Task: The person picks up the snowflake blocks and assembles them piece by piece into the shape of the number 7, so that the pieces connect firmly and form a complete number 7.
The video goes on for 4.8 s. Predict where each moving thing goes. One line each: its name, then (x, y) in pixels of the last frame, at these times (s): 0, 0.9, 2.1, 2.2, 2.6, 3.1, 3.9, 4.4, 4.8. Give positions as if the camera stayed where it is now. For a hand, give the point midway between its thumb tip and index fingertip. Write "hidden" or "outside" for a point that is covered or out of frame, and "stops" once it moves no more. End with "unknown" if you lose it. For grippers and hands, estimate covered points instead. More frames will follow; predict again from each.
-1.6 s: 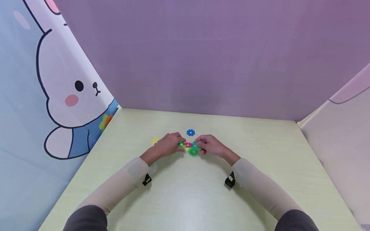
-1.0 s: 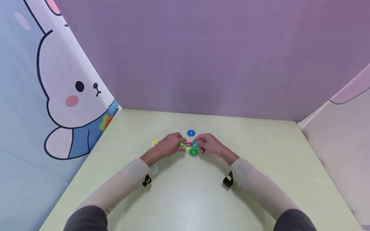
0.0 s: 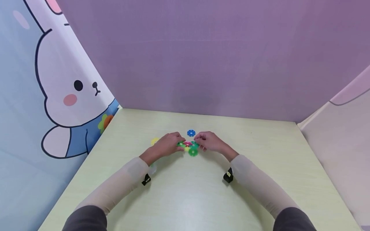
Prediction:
blue snowflake block: (191, 133) (191, 133) (190, 133) (191, 133) (193, 131) (193, 134) (196, 140) (198, 143) (200, 145)
right hand: (194, 141) (194, 132) (190, 133) (191, 133) (193, 133) (193, 134) (197, 141) (198, 145) (200, 147)

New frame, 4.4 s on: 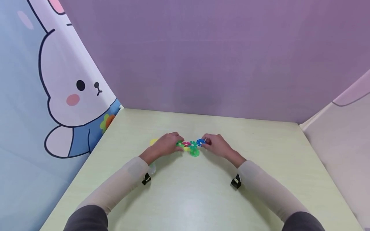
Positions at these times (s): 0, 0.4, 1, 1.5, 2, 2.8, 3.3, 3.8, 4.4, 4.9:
multicolored snowflake block assembly: (181, 144) (182, 144) (184, 143) (183, 139) (179, 136) (179, 136) stops
blue snowflake block: (201, 142) (202, 144) (202, 142) (201, 138) (198, 136) (197, 136) (197, 136) stops
light green snowflake block: (195, 153) (195, 153) (195, 153) (195, 153) (195, 153) (195, 153) (193, 154) (195, 154) (199, 149) (205, 137)
left hand: (183, 146) (183, 146) (185, 145) (185, 141) (181, 138) unknown
right hand: (200, 144) (202, 146) (201, 145) (199, 141) (199, 141) (193, 152) (193, 154) (195, 155) (199, 149) (204, 136)

